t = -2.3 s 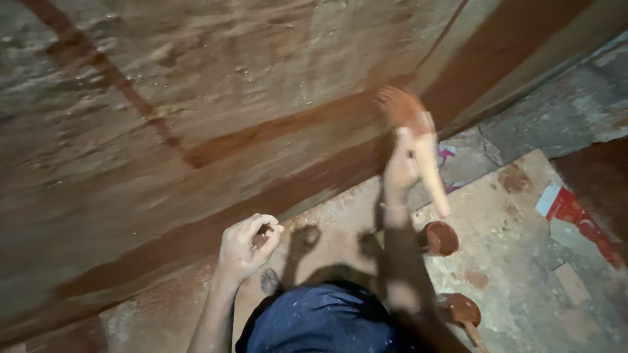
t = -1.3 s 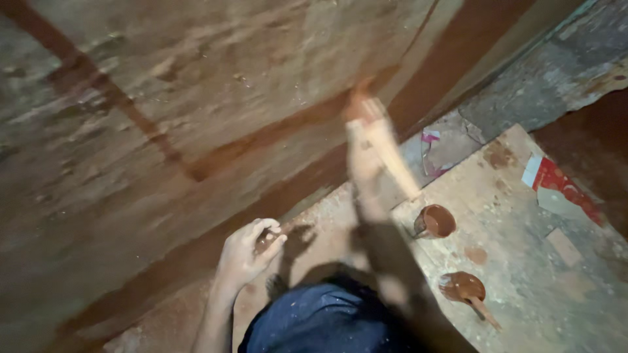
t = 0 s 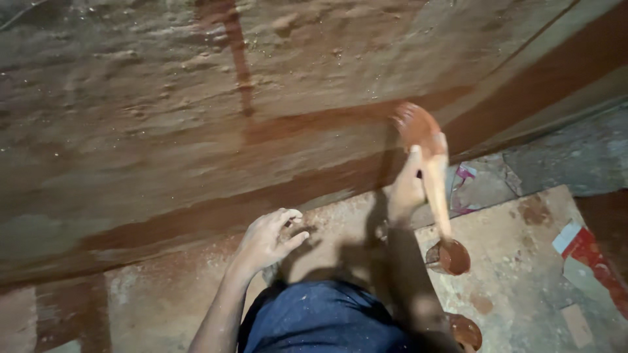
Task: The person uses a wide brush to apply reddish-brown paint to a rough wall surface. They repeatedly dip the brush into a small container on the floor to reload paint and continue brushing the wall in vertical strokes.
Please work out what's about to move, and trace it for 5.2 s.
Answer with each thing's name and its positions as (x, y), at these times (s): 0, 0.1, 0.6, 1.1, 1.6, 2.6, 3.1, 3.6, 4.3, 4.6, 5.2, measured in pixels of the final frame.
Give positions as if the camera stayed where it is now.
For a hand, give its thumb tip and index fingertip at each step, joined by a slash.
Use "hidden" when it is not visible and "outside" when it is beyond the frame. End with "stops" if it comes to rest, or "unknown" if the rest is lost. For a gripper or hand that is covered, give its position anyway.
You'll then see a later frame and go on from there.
wide paintbrush with wooden handle: (433, 162) (416, 170) (419, 169) (461, 311) (475, 307) (479, 268) (492, 271) (450, 262) (338, 213) (302, 201) (266, 187)
left hand: (303, 236)/(296, 219) (298, 236)/(292, 219) (292, 237)/(290, 218) (359, 252)/(358, 234) (430, 278)/(429, 269) (415, 257)/(413, 253) (414, 258)/(411, 251) (369, 244)/(365, 242) (226, 199)/(223, 186) (178, 197)/(162, 173) (190, 235)/(184, 199)
right hand: (396, 147)/(416, 140) (391, 154)/(410, 149) (435, 177)/(452, 171) (485, 311)/(476, 293) (485, 293)/(469, 287) (485, 260)/(480, 263) (484, 275)/(485, 268) (464, 250)/(450, 240) (326, 218)/(324, 207) (284, 205)/(301, 186) (244, 179)/(259, 163)

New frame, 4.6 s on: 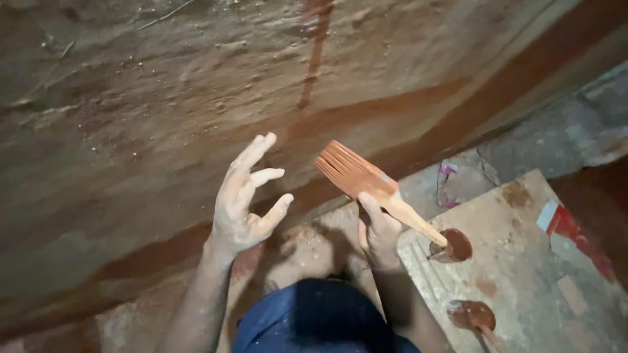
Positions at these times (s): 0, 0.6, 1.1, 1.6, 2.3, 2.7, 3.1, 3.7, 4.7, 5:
wide paintbrush with wooden handle: (381, 193) (359, 181) (359, 185) (339, 199) (357, 197) (342, 199) (367, 191) (358, 192) (391, 189) (363, 193)
left hand: (288, 199)/(280, 175) (302, 238)/(299, 200) (296, 231)/(286, 183) (298, 227)/(284, 180) (287, 214)/(280, 195) (286, 215)/(278, 196) (285, 217)/(278, 198) (284, 215)/(277, 196) (299, 220)/(298, 198) (304, 217)/(301, 192)
right hand: (365, 200)/(376, 180) (335, 176)/(348, 159) (338, 179)/(356, 167) (319, 180)/(337, 172) (340, 179)/(354, 169) (324, 185)/(343, 176) (349, 174)/(370, 162) (338, 175)/(363, 153) (373, 167)/(397, 154) (344, 176)/(363, 157)

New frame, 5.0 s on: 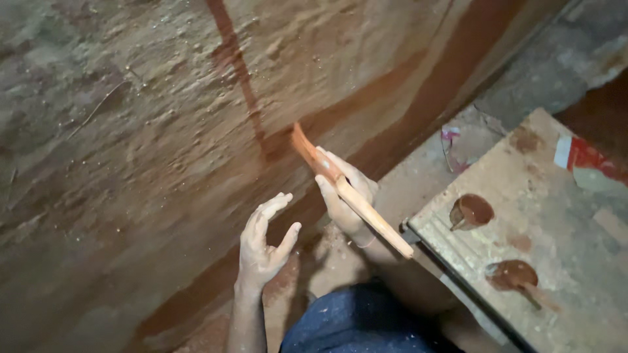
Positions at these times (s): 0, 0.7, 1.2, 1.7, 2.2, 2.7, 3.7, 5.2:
wide paintbrush with wooden handle: (343, 186) (367, 164) (394, 145) (409, 133) (397, 142) (417, 130) (413, 138) (426, 124)
left hand: (298, 224)/(286, 201) (326, 221)/(312, 200) (343, 214)/(328, 193) unknown
right hand: (321, 175)/(332, 152) (345, 157)/(354, 133) (372, 133)/(384, 110) (390, 123)/(401, 101) (375, 137)/(383, 112) (398, 119)/(410, 96) (389, 131)/(401, 106) (408, 114)/(419, 89)

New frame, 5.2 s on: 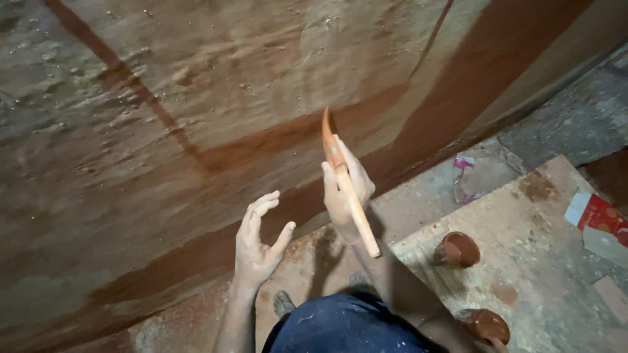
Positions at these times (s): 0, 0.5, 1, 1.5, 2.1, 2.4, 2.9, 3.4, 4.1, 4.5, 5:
wide paintbrush with wooden handle: (343, 177) (345, 178) (340, 178) (391, 165) (418, 158) (398, 155) (445, 134) (447, 132) (333, 170) (294, 208) (386, 176)
left hand: (292, 225)/(276, 202) (294, 225)/(280, 202) (303, 224)/(289, 200) (324, 217)/(311, 195) (351, 211)/(339, 188) (366, 203)/(355, 181) (388, 192)/(377, 172) (391, 185)/(380, 166) (320, 218)/(304, 202) (289, 232)/(274, 207) (271, 239)/(261, 217)
right hand: (327, 163)/(341, 140) (325, 166)/(341, 143) (320, 171)/(331, 146) (372, 151)/(390, 131) (400, 144)/(418, 124) (382, 149)/(393, 121) (427, 125)/(440, 102) (428, 123)/(442, 100) (311, 162)/(315, 134) (274, 203)/(274, 174) (370, 159)/(393, 145)

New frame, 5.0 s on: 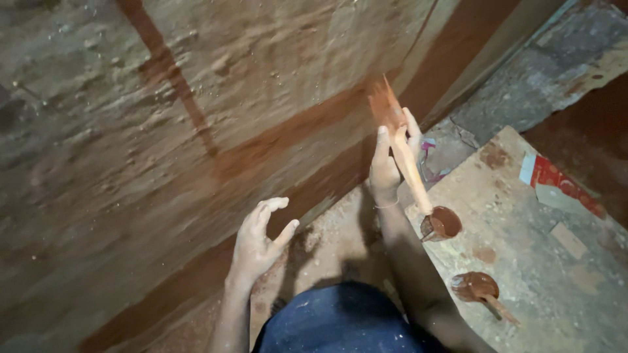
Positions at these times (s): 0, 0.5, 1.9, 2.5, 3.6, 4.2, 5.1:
wide paintbrush with wooden handle: (399, 143) (371, 161) (450, 105) (459, 98) (461, 91) (467, 95) (403, 144)
left hand: (296, 222)/(283, 202) (303, 217)/(293, 196) (387, 185)/(377, 168) (411, 172)/(400, 154) (412, 169)/(402, 151) (383, 185)/(373, 169) (325, 213)/(316, 196)
right hand: (382, 129)/(402, 112) (350, 152)/(358, 128) (436, 97)/(450, 78) (444, 93)/(449, 73) (446, 82)/(454, 64) (452, 84)/(467, 68) (376, 133)/(384, 114)

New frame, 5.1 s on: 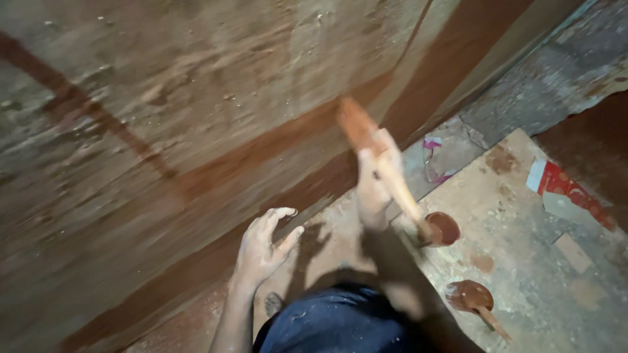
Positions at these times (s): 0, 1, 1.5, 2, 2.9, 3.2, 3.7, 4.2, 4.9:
wide paintbrush with wooden handle: (383, 165) (268, 209) (247, 222) (324, 184) (370, 162) (290, 202) (238, 246) (280, 209) (422, 126)
left hand: (300, 231)/(291, 213) (237, 253)/(229, 234) (223, 258)/(215, 238) (227, 260)/(220, 239) (275, 249)/(264, 230) (252, 249)/(242, 237) (236, 264)/(222, 244) (246, 261)/(237, 245) (273, 254)/(265, 238)
right hand: (355, 152)/(365, 132) (249, 196)/(256, 172) (227, 212)/(235, 183) (309, 170)/(326, 151) (353, 150)/(381, 131) (275, 188)/(290, 165) (218, 237)/(220, 224) (261, 195)/(272, 176) (416, 113)/(433, 94)

